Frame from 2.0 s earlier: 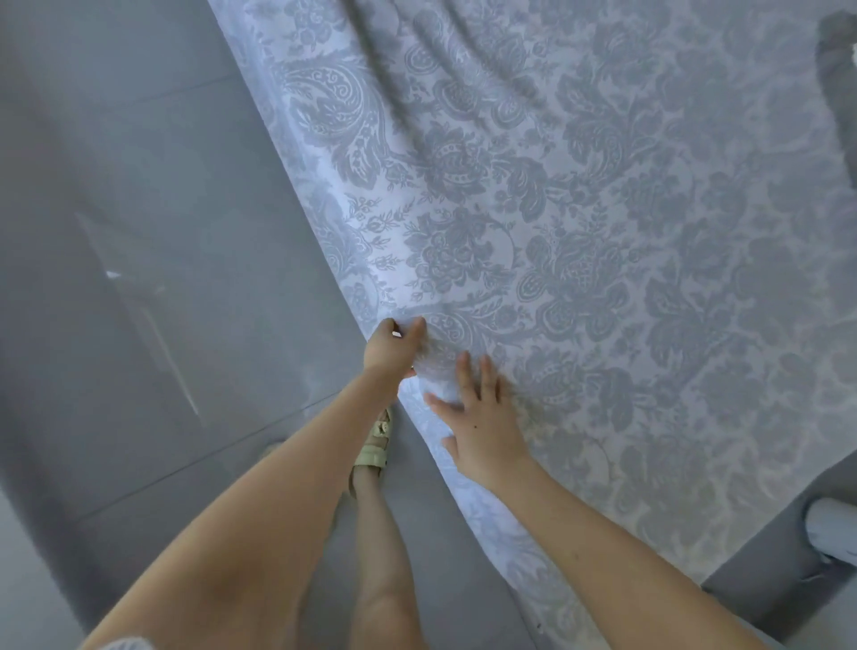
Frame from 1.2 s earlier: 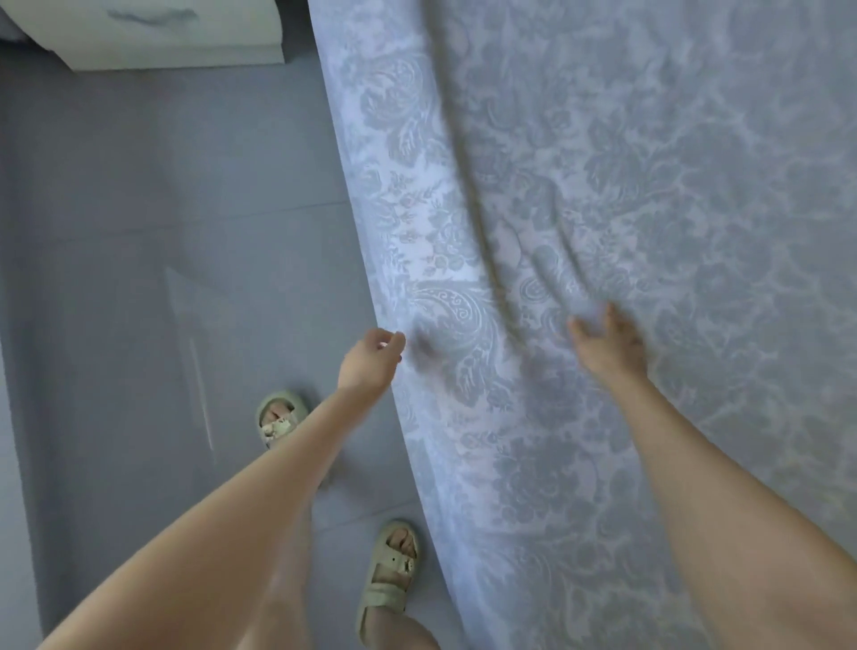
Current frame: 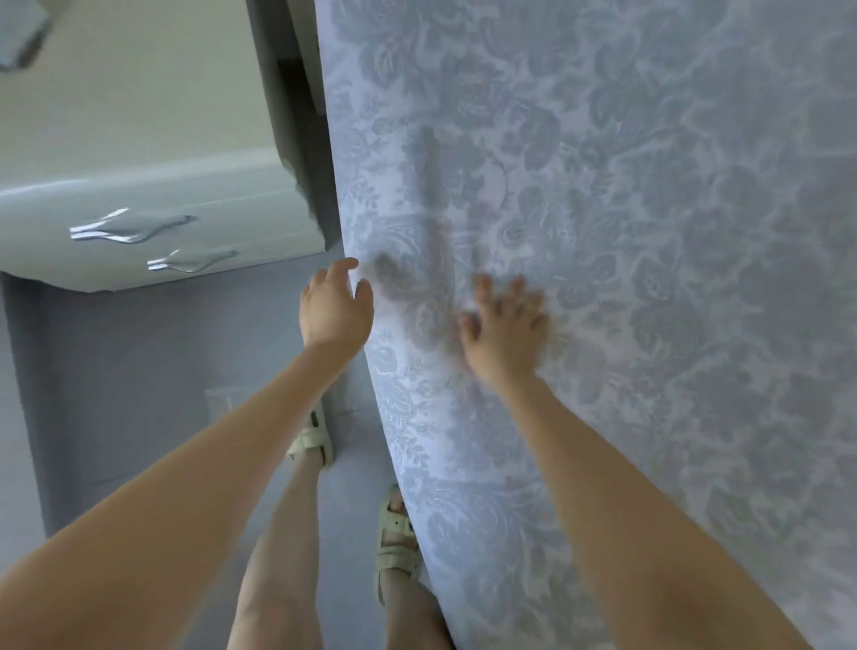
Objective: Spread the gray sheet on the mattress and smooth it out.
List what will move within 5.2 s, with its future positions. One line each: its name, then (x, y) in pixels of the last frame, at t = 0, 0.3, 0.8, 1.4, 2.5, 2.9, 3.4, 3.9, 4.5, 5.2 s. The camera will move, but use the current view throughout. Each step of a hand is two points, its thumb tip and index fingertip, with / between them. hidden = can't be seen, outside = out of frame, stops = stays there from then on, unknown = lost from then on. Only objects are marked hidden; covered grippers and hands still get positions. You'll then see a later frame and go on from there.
gray floral bed sheet: (603, 295) (587, 185) (501, 33) (444, 56) (423, 45) (424, 54) (425, 35) (427, 58) (427, 55) (420, 99)
left hand: (358, 278)/(351, 257) (349, 211)/(353, 195) (358, 165)/(378, 178) (343, 164)/(367, 170) (311, 141)/(355, 161) (347, 173)/(382, 192) (374, 119)/(435, 140) (335, 149)/(383, 175) (336, 154)/(389, 154) (362, 269)/(401, 285)
right hand: (461, 311)/(484, 279) (416, 335)/(414, 320) (339, 104)/(362, 117) (325, 126)/(353, 121) (323, 122)/(373, 93) (319, 104)/(357, 55) (317, 98)/(365, 56) (312, 80)/(346, 52) (304, 45)/(345, 14) (317, 238)/(365, 216)

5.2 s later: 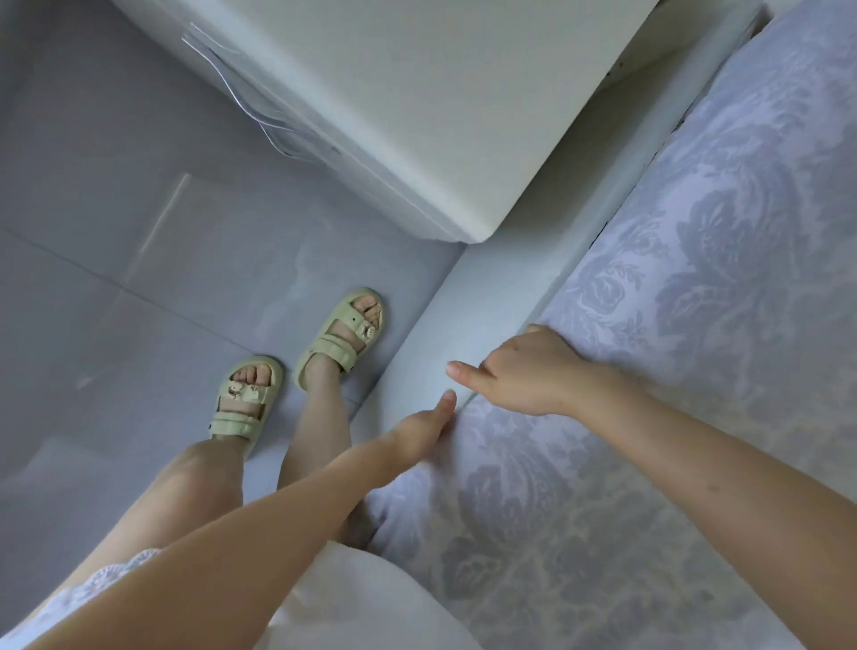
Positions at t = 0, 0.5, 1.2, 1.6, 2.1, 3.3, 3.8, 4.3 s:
gray floral bed sheet: (669, 362) (575, 510) (587, 540) (576, 524) (579, 515) (592, 575) (589, 533) (582, 508)
left hand: (447, 385)/(461, 417) (354, 462)/(380, 486) (454, 458)/(482, 495) (413, 452)/(453, 472) (414, 439)/(447, 468) (388, 453)/(424, 478) (427, 450)/(463, 483) (433, 453)/(467, 488)
right hand: (447, 363)/(509, 398) (405, 418)/(455, 409) (408, 419)/(464, 437) (421, 379)/(481, 405) (456, 346)/(517, 367) (441, 436)/(471, 436) (427, 418)/(476, 434) (450, 387)/(499, 359)

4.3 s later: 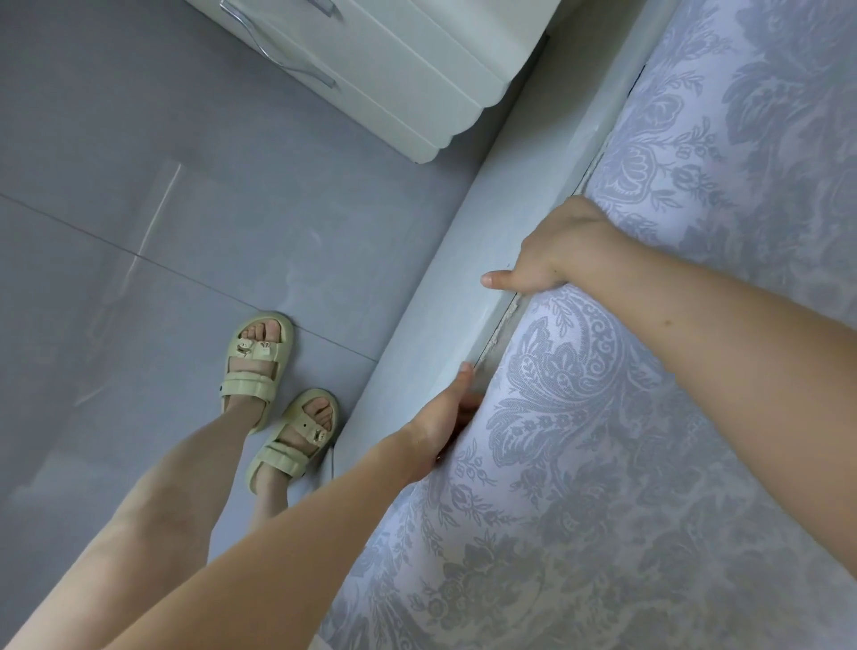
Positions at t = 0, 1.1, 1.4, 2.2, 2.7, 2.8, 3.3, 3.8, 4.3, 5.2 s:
gray floral bed sheet: (643, 389) (596, 622) (499, 641) outside outside outside outside outside (485, 638) outside
left hand: (469, 357)/(509, 395) (321, 492)/(343, 519) (265, 624)/(267, 634) (281, 566)/(301, 598) outside (299, 646)/outside (329, 592)/(380, 626) (345, 578)/(394, 612) (324, 560)/(357, 602) outside
right hand: (482, 276)/(529, 254) (331, 564)/(377, 531) (276, 632)/(323, 611) outside outside outside (318, 561)/(389, 538) (334, 548)/(404, 523) (383, 457)/(445, 420) outside

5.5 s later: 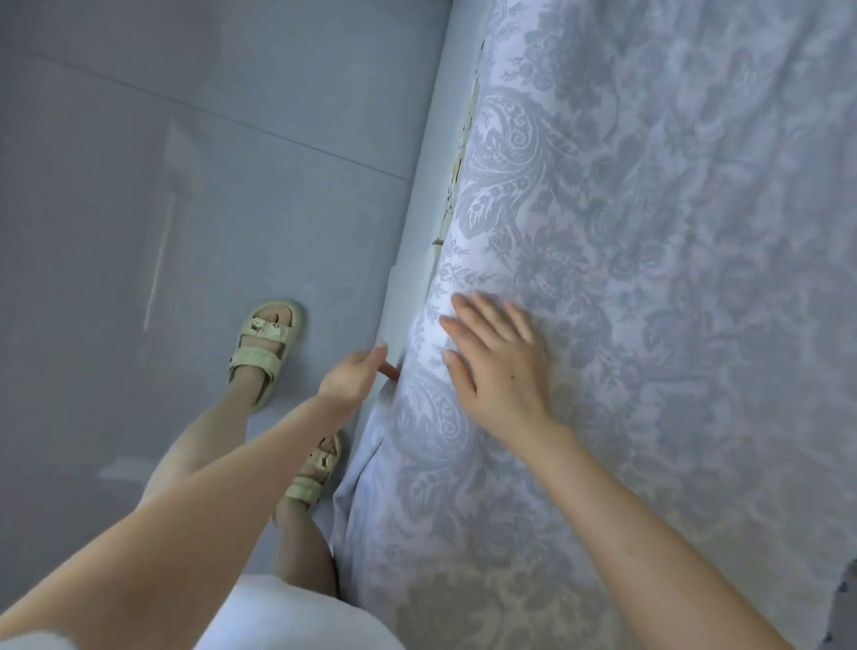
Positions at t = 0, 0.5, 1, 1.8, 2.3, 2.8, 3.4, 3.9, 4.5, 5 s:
gray floral bed sheet: (629, 322) (528, 421) (517, 422) (541, 385) (607, 370) (548, 511) outside outside (462, 636) outside
left hand: (384, 339)/(402, 376) (361, 412)/(387, 414) (393, 432)/(417, 444) (413, 389)/(456, 401) (370, 447)/(408, 468) (334, 547)/(365, 579) (297, 626)/(326, 649) (372, 594)/(422, 590) outside outside
right hand: (449, 343)/(446, 320) (386, 362)/(395, 357) (387, 384)/(418, 369) (367, 331)/(424, 332) (366, 348)/(403, 357) (357, 533)/(371, 519) (313, 584)/(364, 547) (312, 610)/(374, 631) (286, 647)/outside outside

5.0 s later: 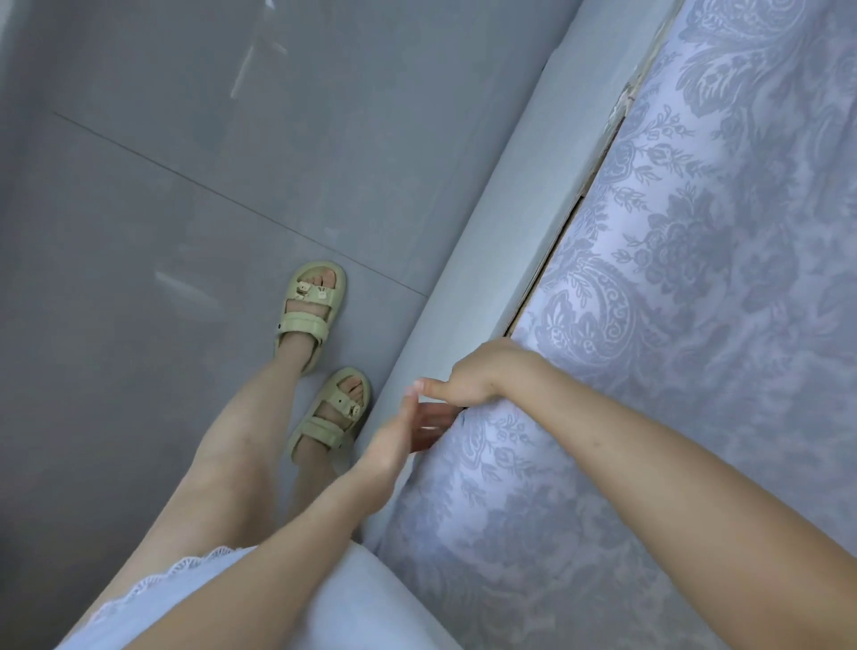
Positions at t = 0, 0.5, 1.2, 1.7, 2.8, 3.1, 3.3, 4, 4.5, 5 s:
gray floral bed sheet: (683, 348) (653, 389) (686, 410) (697, 465) (699, 470) (755, 465) (787, 457) (765, 466) (769, 455) (799, 479)
left hand: (411, 382)/(460, 410) (430, 456)/(463, 459) (414, 454)/(433, 466) (413, 516)/(428, 536) (516, 557)/(496, 573) outside outside outside outside outside
right hand: (410, 385)/(462, 399) (398, 447)/(445, 449) (430, 365)/(445, 372) (408, 554)/(472, 557) (430, 629)/outside outside outside outside outside outside

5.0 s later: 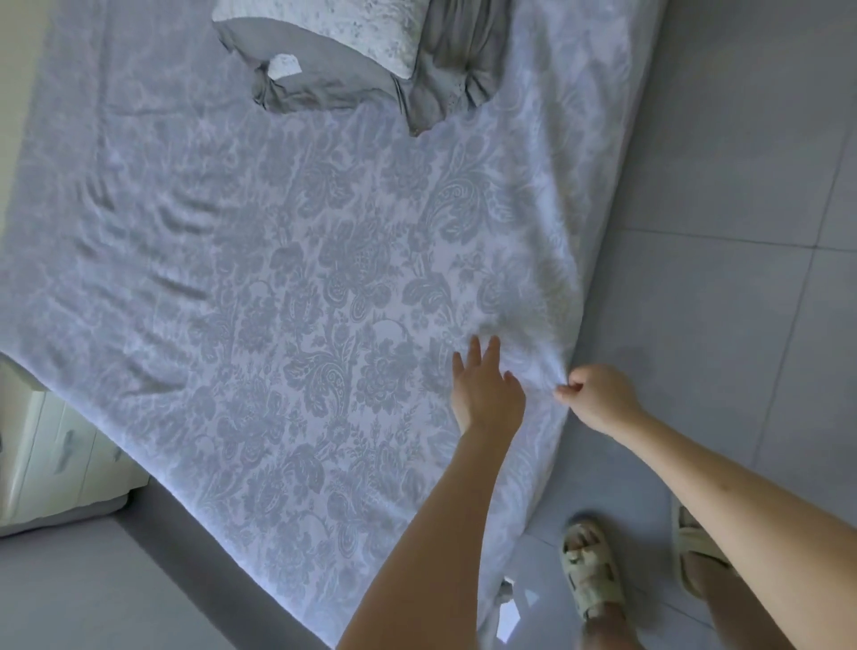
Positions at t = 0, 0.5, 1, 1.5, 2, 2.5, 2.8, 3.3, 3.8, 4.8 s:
gray floral bed sheet: (328, 248) (324, 234) (323, 211) (320, 216) (346, 235) (360, 241) (362, 235) outside stops
quilted pillow stack with gray ruffle: (362, 47) (362, 47) (362, 47) (362, 47) (362, 47) (362, 47) (362, 47) (362, 47) outside outside
left hand: (505, 366)/(493, 328) (479, 276)/(476, 241) (504, 228)/(503, 195) (540, 152)/(533, 122) (571, 121)/(565, 87) (585, 85)/(566, 64) (584, 96)/(572, 65) outside outside/(301, 43) (240, 26)/(238, 87)
right hand: (558, 387)/(583, 399) (551, 237)/(580, 258) (575, 212)/(618, 233) (578, 115)/(601, 138) (620, 112)/(654, 105) (620, 5)/outside outside outside outside outside

